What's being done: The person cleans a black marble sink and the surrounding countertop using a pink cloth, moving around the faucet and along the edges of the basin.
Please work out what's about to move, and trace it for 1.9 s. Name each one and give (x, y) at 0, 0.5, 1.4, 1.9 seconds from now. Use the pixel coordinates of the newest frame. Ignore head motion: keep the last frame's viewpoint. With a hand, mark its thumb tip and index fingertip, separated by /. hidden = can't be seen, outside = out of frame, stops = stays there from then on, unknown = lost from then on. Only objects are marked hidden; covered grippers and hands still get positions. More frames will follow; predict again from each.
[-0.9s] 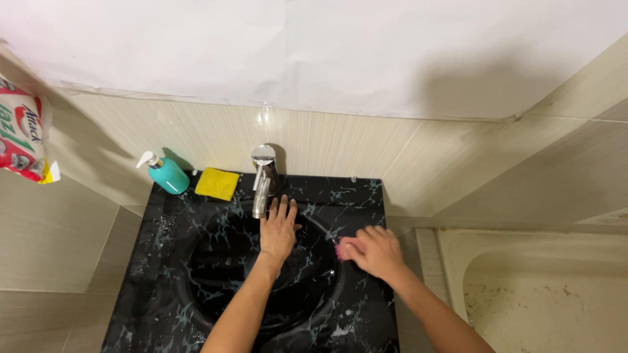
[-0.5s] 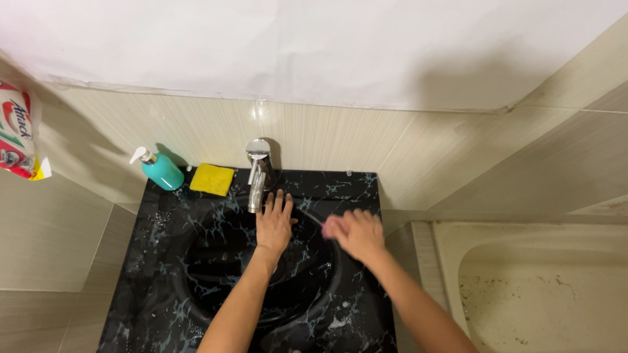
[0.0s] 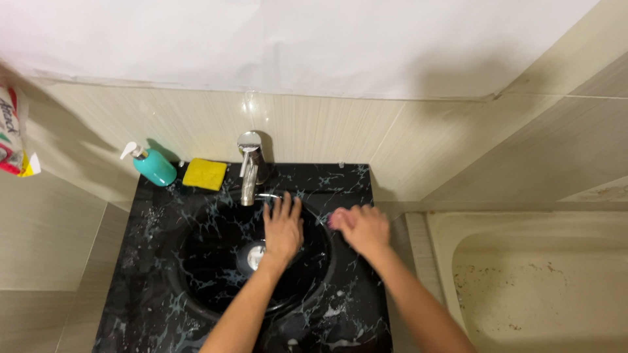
small pink scrubber: (341, 219) (348, 215) (349, 244) (350, 197)
left hand: (300, 221)/(294, 198) (343, 262)/(324, 238) (363, 267)/(321, 230) (363, 268)/(319, 230)
right hand: (342, 216)/(356, 215) (350, 215)/(362, 214) (346, 242)/(361, 237) (353, 198)/(366, 185)

